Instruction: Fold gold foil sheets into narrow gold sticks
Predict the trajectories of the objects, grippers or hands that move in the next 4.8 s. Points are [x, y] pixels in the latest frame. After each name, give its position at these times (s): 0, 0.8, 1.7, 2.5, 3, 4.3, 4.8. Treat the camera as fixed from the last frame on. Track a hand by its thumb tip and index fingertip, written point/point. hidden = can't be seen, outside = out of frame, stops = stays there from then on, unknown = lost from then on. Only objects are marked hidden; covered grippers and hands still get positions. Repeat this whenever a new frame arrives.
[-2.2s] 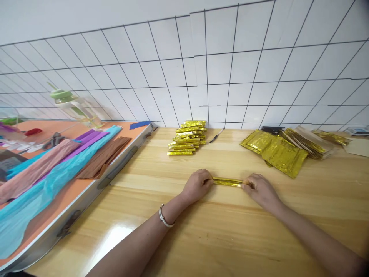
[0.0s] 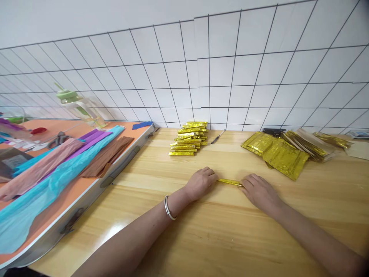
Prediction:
folded gold foil strip: [229, 182] [229, 182] [233, 184] [234, 190] [232, 188] [227, 183] [227, 179]
left hand: [216, 181]/[218, 181] [216, 180]/[216, 180] [225, 186]/[226, 186] [223, 190]/[226, 192] [222, 188]/[228, 187] [219, 181]/[219, 182] [217, 175]/[218, 176]
right hand: [244, 188]/[242, 186] [242, 185]/[242, 184] [240, 186]/[238, 187] [244, 190]/[243, 194] [240, 190]/[236, 189] [239, 186]/[238, 191] [242, 184]/[237, 185]

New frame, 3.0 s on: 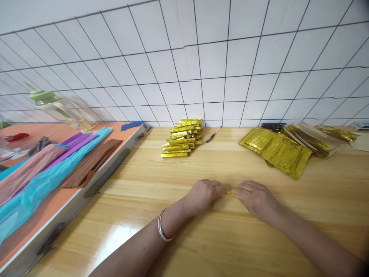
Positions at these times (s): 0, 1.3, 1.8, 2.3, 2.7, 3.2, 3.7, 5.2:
folded gold foil strip: [229, 192] [223, 186] [224, 183] [222, 189] [222, 185] [227, 188] [224, 183] [228, 183]
left hand: [218, 193]/[225, 192] [215, 186]/[215, 186] [212, 179]/[213, 179] [228, 188]/[227, 190] [214, 176]/[216, 177] [227, 189]/[228, 189] [214, 180]/[213, 182] [215, 186]/[220, 187]
right hand: [238, 196]/[233, 194] [237, 190]/[236, 195] [240, 188]/[235, 188] [231, 195]/[234, 203] [231, 195]/[237, 203] [233, 193]/[236, 200] [240, 187]/[239, 191] [239, 186]/[235, 185]

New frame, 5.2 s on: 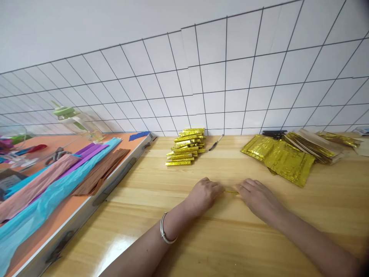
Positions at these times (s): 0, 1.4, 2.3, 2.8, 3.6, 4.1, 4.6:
folded gold foil strip: [230, 191] [243, 160] [241, 166] [236, 167] stops
left hand: [218, 193]/[222, 195] [239, 168]/[241, 172] [239, 175]/[239, 175] [232, 170]/[232, 170] [233, 174]/[235, 171] [232, 175]/[235, 173] [234, 177]/[235, 178]
right hand: [241, 194]/[237, 193] [244, 160]/[244, 163] [241, 163]/[242, 169] [241, 165]/[242, 174] [242, 164]/[239, 164] [241, 169]/[239, 158] [243, 169]/[238, 159]

